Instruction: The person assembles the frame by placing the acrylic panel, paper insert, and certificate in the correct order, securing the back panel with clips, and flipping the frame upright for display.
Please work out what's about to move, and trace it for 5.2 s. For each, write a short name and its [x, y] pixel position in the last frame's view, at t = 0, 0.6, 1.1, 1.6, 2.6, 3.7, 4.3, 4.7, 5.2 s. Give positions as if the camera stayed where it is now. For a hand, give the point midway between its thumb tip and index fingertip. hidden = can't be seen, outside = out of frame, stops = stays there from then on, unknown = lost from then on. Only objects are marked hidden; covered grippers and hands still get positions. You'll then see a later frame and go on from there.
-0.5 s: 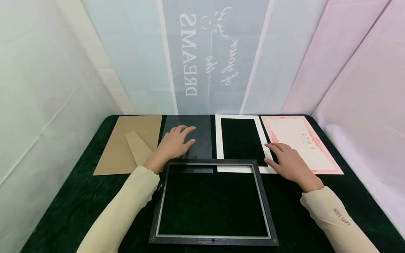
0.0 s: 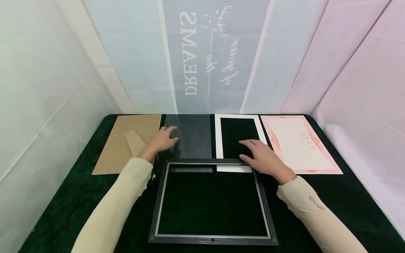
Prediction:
clear acrylic panel: [188, 141] [188, 141] [188, 141] [188, 141] [188, 140] [188, 140] [187, 137] [188, 133] [188, 130]
left hand: [179, 133] [171, 133] [169, 132] [168, 132] [163, 133] [163, 133] [161, 131] [161, 128] [161, 124]
right hand: [244, 150] [224, 147] [215, 143] [213, 144] [214, 143] [213, 140] [213, 138] [214, 136] [214, 133]

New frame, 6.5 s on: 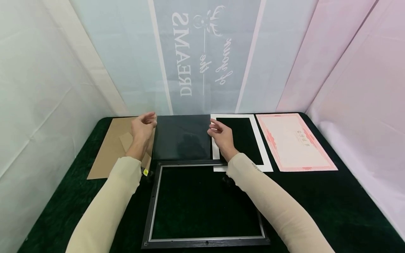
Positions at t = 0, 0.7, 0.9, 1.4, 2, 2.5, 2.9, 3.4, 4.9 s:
clear acrylic panel: [183, 121] [185, 117] [185, 117] [187, 121] [191, 132] [193, 144] [193, 147] [191, 151] [195, 163]
left hand: [156, 116] [158, 113] [158, 112] [160, 117] [164, 126] [166, 135] [167, 142] [163, 143] [159, 141]
right hand: [212, 125] [216, 121] [216, 121] [218, 124] [221, 131] [224, 139] [223, 143] [222, 145] [224, 148]

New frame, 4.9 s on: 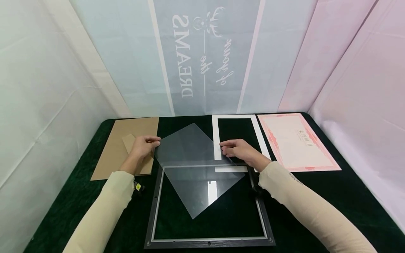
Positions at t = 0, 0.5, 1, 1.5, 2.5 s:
clear acrylic panel: [196, 164] [196, 164] [195, 165] [197, 163] [204, 162]
left hand: [161, 141] [160, 141] [160, 143] [160, 142] [162, 151]
right hand: [225, 148] [238, 161] [239, 165] [239, 163] [248, 153]

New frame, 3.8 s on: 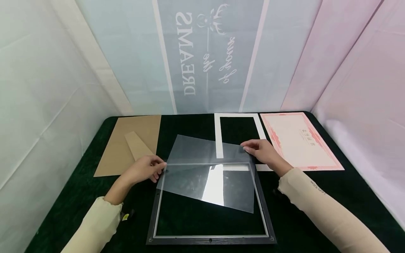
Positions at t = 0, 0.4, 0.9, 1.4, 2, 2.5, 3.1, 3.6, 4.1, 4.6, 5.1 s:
clear acrylic panel: [209, 171] [209, 172] [209, 173] [207, 174] [209, 177] [208, 176] [208, 176] [209, 182] [209, 187] [209, 191] [210, 195]
left hand: [167, 167] [169, 147] [174, 142] [171, 145] [171, 150] [169, 149] [168, 151] [167, 155] [168, 159] [169, 162] [168, 166]
right hand: [247, 148] [246, 148] [245, 148] [246, 147] [248, 152] [247, 147] [249, 147] [250, 152] [250, 157] [251, 160] [251, 163]

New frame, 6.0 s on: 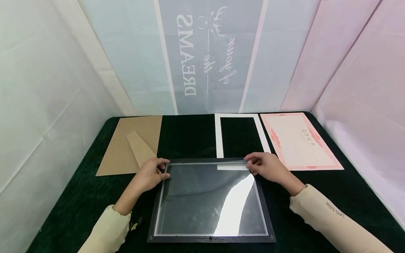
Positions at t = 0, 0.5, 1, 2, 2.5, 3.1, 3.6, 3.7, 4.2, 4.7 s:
clear acrylic panel: [210, 197] [210, 197] [211, 197] [210, 198] [210, 197] [211, 194] [212, 193] [213, 192] [213, 191] [215, 186]
black picture frame: [210, 197] [210, 197] [210, 197] [210, 197] [210, 197] [211, 194] [212, 193] [213, 192] [213, 191] [215, 186]
left hand: [170, 170] [179, 178] [183, 189] [183, 189] [164, 180] [168, 173] [172, 169] [173, 168] [174, 169] [171, 170]
right hand: [250, 165] [250, 166] [249, 168] [242, 173] [243, 160] [249, 161] [248, 161] [247, 161] [249, 159] [250, 156]

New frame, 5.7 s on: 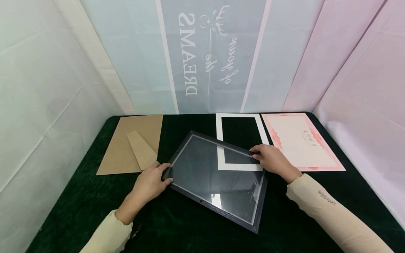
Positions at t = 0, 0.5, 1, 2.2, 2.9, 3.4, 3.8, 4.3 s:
clear acrylic panel: [216, 177] [215, 177] [215, 176] [217, 171] [207, 160] [203, 155] [200, 153] [200, 153]
black picture frame: [216, 177] [215, 177] [215, 176] [217, 171] [207, 160] [203, 155] [200, 153] [200, 153]
left hand: [172, 174] [194, 197] [191, 195] [184, 179] [178, 163] [173, 162] stops
right hand: [256, 155] [243, 150] [243, 150] [245, 151] [242, 153] [236, 153] [235, 152] [271, 144]

